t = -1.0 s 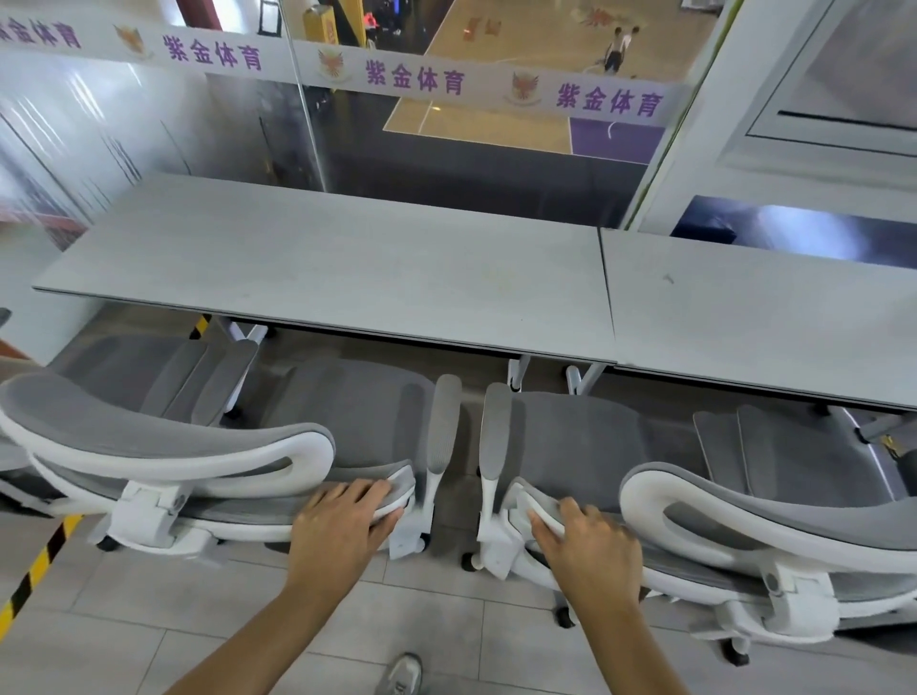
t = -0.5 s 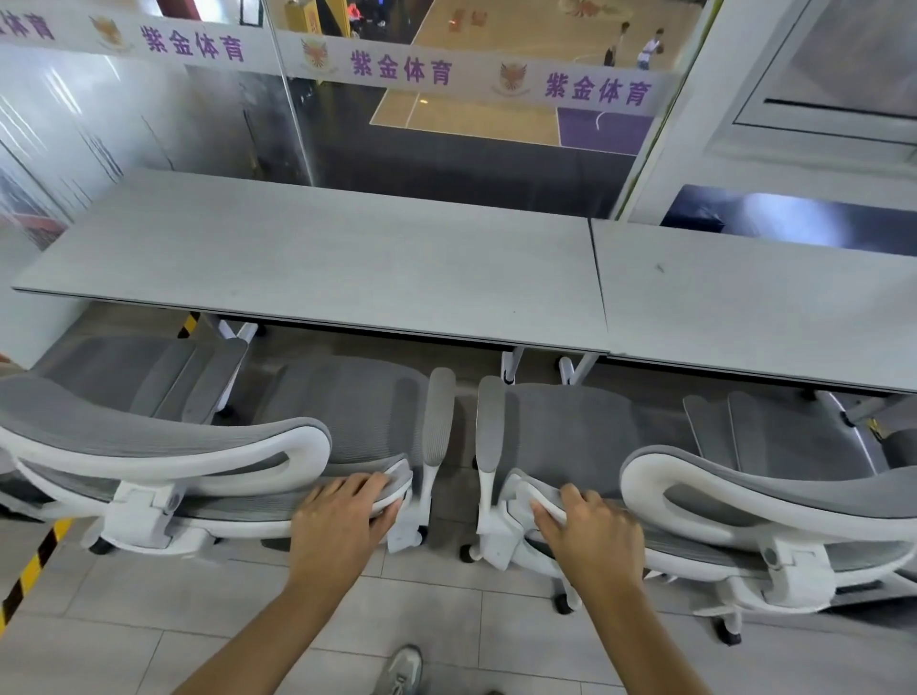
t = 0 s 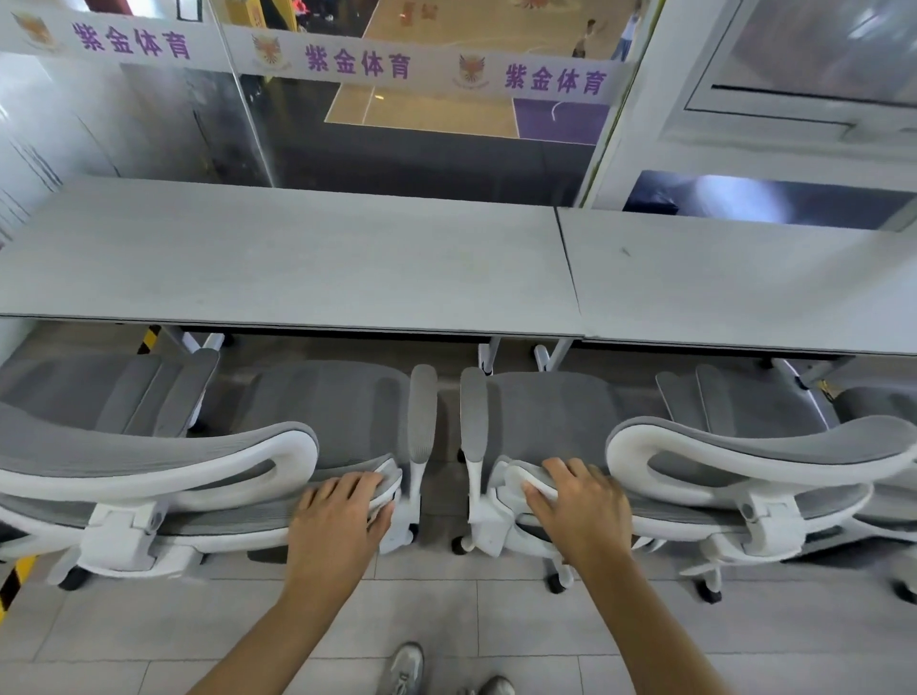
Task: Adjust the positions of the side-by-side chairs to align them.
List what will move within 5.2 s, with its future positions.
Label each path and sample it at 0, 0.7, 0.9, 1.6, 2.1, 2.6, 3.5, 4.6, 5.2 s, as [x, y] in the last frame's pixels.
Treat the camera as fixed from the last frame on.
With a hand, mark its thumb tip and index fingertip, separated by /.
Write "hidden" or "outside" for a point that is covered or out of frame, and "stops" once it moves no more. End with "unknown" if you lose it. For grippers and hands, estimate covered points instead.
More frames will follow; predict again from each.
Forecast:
white and grey office chair: [215, 467] [346, 496] stops
white and grey office chair: [659, 476] [653, 490] [653, 490] [653, 490] [662, 485] [633, 473] [632, 479] [616, 480] [618, 474]
white and grey office chair: [795, 423] [795, 423] [795, 423] [795, 423] outside outside outside outside outside
left hand: [386, 512]/[372, 496] [701, 602]/[689, 557] [858, 687]/[843, 637] outside [907, 547]/[907, 507] [845, 506]/[835, 486] [859, 492]/[837, 482] [867, 497]/[832, 485] [909, 511]/[897, 485]
right hand: [532, 483]/[550, 481] [764, 595]/[794, 550] outside outside outside outside outside outside outside

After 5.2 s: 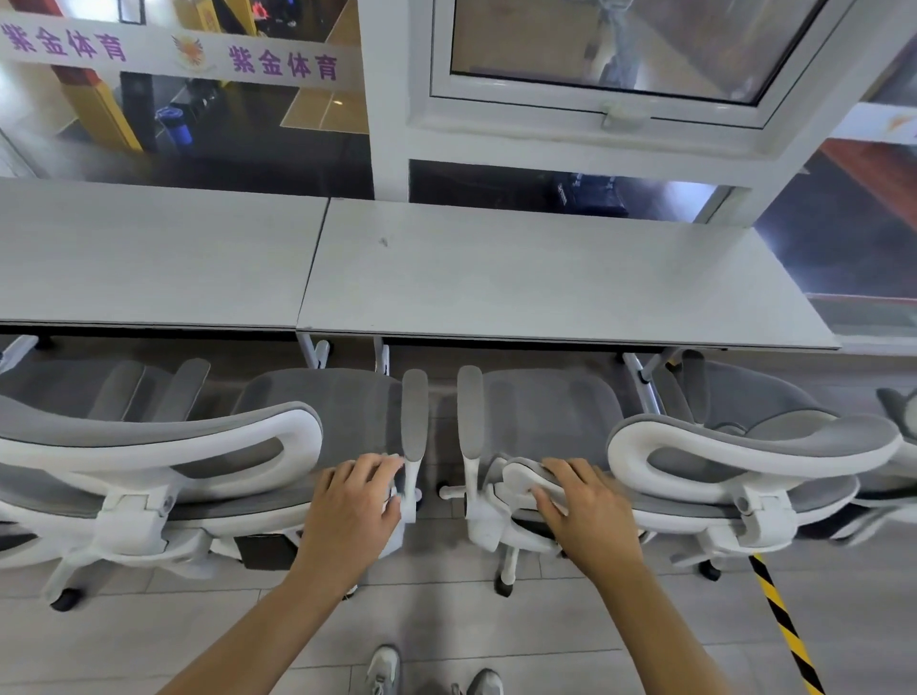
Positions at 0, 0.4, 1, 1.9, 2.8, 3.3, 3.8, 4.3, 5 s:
white and grey office chair: [215, 470] [778, 490] stops
white and grey office chair: [652, 470] [635, 480] [635, 480] [635, 480] [651, 482] [640, 482] [648, 483] stops
white and grey office chair: [817, 423] [817, 423] [817, 423] [817, 423] outside outside outside outside outside
left hand: [391, 498]/[398, 471] [533, 535]/[543, 508] outside outside [868, 520]/[850, 481] [842, 508]/[840, 480] [867, 513]/[846, 487] stops
right hand: [539, 493]/[549, 471] [603, 534]/[622, 496] outside outside outside outside outside outside outside

